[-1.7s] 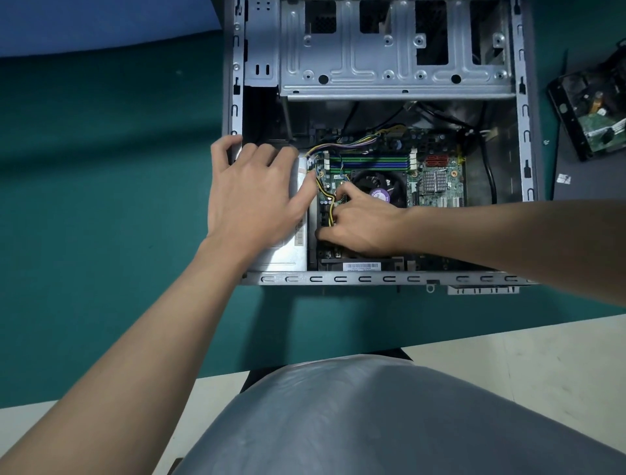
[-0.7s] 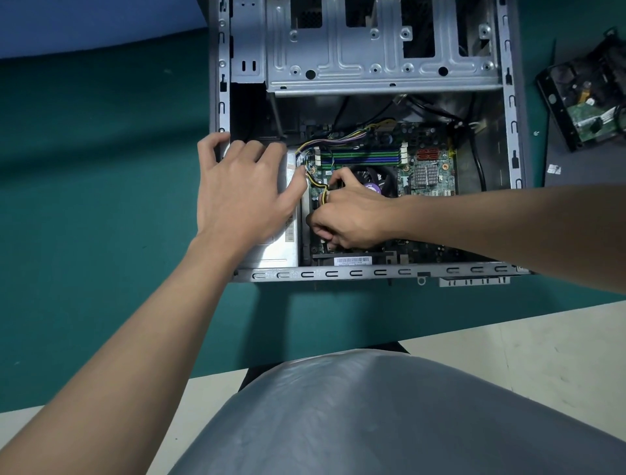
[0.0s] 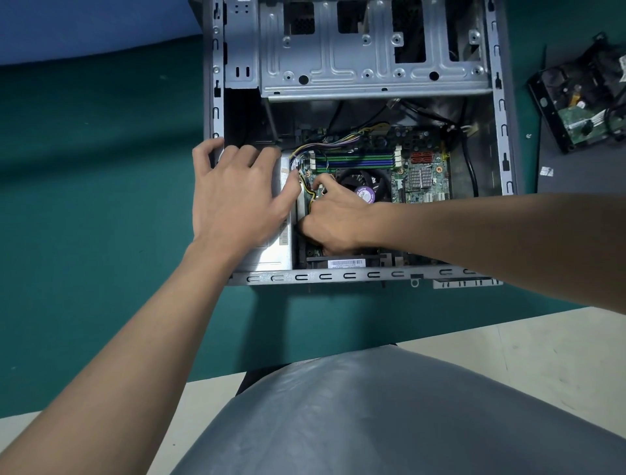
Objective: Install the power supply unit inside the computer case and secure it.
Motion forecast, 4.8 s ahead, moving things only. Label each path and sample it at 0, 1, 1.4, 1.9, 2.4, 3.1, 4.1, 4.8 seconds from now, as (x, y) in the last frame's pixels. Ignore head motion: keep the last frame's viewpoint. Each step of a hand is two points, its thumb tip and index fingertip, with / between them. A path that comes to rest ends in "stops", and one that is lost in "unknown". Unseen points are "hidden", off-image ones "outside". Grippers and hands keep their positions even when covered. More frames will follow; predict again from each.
yellow and black power cable: (313, 195) hidden hidden (316, 210) stops
left hand: (288, 164)/(266, 162) (233, 143)/(222, 158) (232, 145)/(220, 171) (231, 138)/(221, 168) (234, 144)/(209, 153) (229, 142)/(198, 132) (517, 97)/(501, 49) (523, 97)/(510, 47)
right hand: (326, 231)/(331, 234) (253, 131)/(258, 159) (260, 128)/(263, 155) (258, 125)/(268, 154) (254, 130)/(258, 160) (255, 127)/(273, 171) (533, 151)/(517, 151) (506, 137)/(499, 139)

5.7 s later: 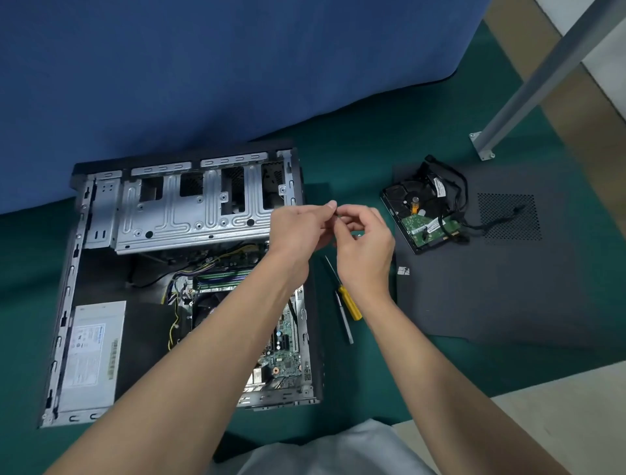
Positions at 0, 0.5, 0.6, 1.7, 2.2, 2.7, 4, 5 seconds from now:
yellow-handled screwdriver: (345, 294) (345, 294) (345, 294) (206, 358) (105, 425) (79, 449) (69, 438) (71, 430)
small silver screw: (335, 211) hidden hidden (180, 351) (81, 431) hidden hidden hidden
left hand: (335, 207)/(342, 217) (321, 219)/(323, 220) (315, 222)/(318, 222) (182, 352)/(182, 357) (76, 435)/(70, 449) (51, 439)/(59, 439) (70, 430)/(66, 434) (69, 431)/(71, 429)
right hand: (338, 219)/(334, 214) (353, 253)/(350, 252) (353, 284)/(356, 278) (178, 356)/(181, 351) (88, 431)/(98, 419) (61, 449)/(64, 442) (76, 431)/(66, 432) (59, 448)/(70, 428)

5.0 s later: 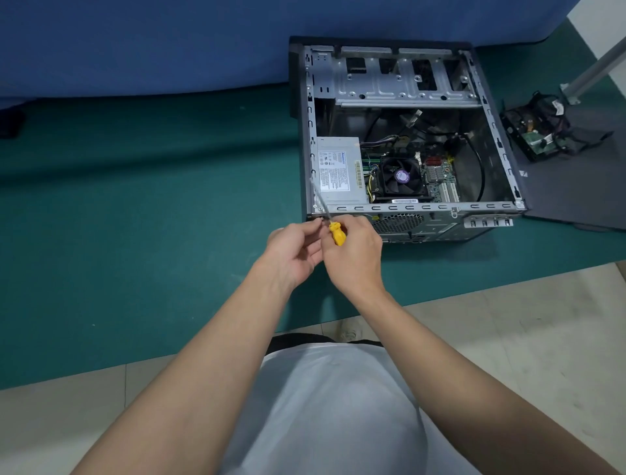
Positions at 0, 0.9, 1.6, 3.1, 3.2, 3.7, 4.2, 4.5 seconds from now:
yellow-handled screwdriver: (332, 221) (336, 261) (334, 261) (332, 269) (328, 274) (330, 261) (332, 263) (327, 267)
right hand: (329, 230)/(329, 220) (329, 257)/(320, 270) (330, 257)/(327, 262) (331, 252)/(317, 270) (322, 254)/(318, 275) (324, 262)/(318, 287) (328, 261)/(327, 285) (324, 263)/(318, 276)

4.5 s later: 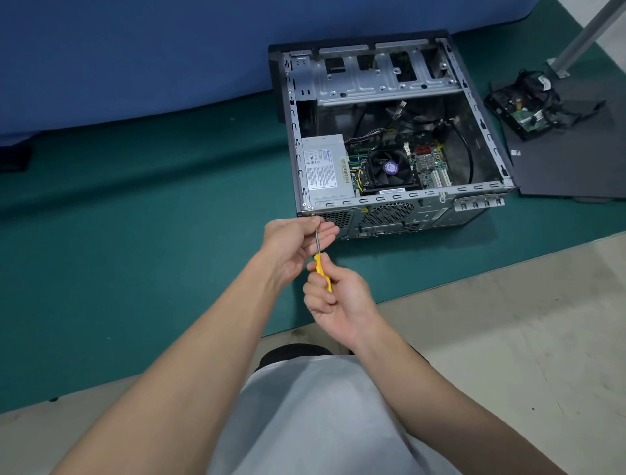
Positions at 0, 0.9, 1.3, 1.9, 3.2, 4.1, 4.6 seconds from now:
left hand: (320, 226)/(324, 225) (325, 223)/(324, 224) (325, 222)/(323, 223) (322, 221)/(322, 223) (313, 194)/(321, 221) (314, 198)/(320, 223) (319, 230)/(322, 226)
right hand: (317, 259)/(311, 271) (313, 257)/(319, 275) (316, 254)/(323, 276) (314, 261)/(322, 276) (318, 254)/(313, 270) (317, 249)/(318, 267) (328, 241)/(316, 265)

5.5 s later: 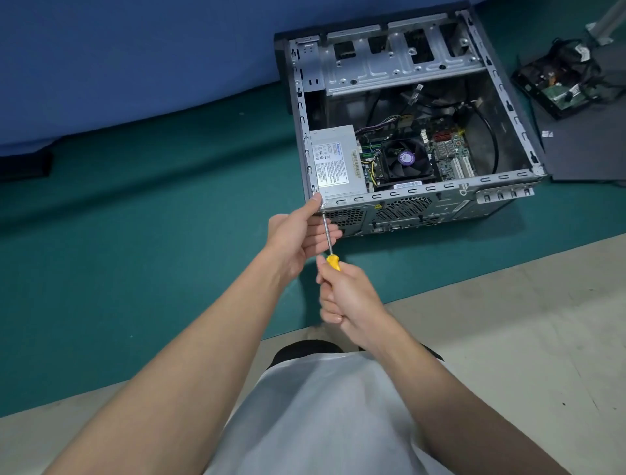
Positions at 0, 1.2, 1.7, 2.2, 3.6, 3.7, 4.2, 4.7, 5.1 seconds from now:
yellow-handled screwdriver: (332, 258) (530, 109) (497, 101) (519, 74) (413, 169) (405, 178) (375, 216) stops
left hand: (324, 195)/(329, 224) (512, 79)/(492, 53) (511, 80)/(492, 50) (510, 82)/(491, 54) (374, 179)/(384, 171) (367, 189)/(380, 186) (342, 192)/(363, 211) stops
right hand: (317, 255)/(326, 278) (521, 122)/(521, 123) (503, 109)/(501, 111) (506, 94)/(501, 96) (379, 175)/(380, 178) (379, 182)/(379, 187) (377, 220)/(371, 209) (377, 209)/(371, 207) (380, 210)/(371, 206)

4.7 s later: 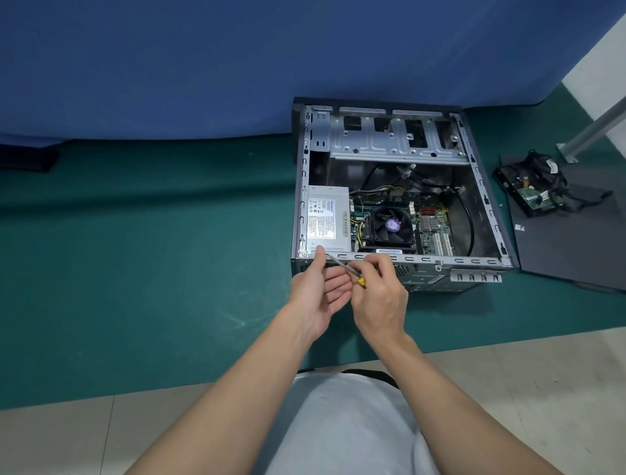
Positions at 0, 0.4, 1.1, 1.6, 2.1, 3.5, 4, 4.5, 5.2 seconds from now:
yellow-handled screwdriver: (353, 274) (353, 273) (351, 272) (350, 270) (360, 300) (357, 316) (353, 318) (357, 309) (353, 317)
left hand: (325, 248)/(349, 269) (324, 248)/(348, 267) (343, 253)/(346, 267) (342, 254)/(349, 269) (343, 254)/(351, 271) (355, 277)/(355, 277) stops
right hand: (357, 270)/(352, 266) (360, 271)/(352, 265) (358, 276)/(354, 267) (358, 282)/(355, 271) (351, 301)/(348, 299) (347, 308)/(348, 321) (349, 300)/(344, 323) (348, 305)/(344, 325) (348, 309)/(334, 316)

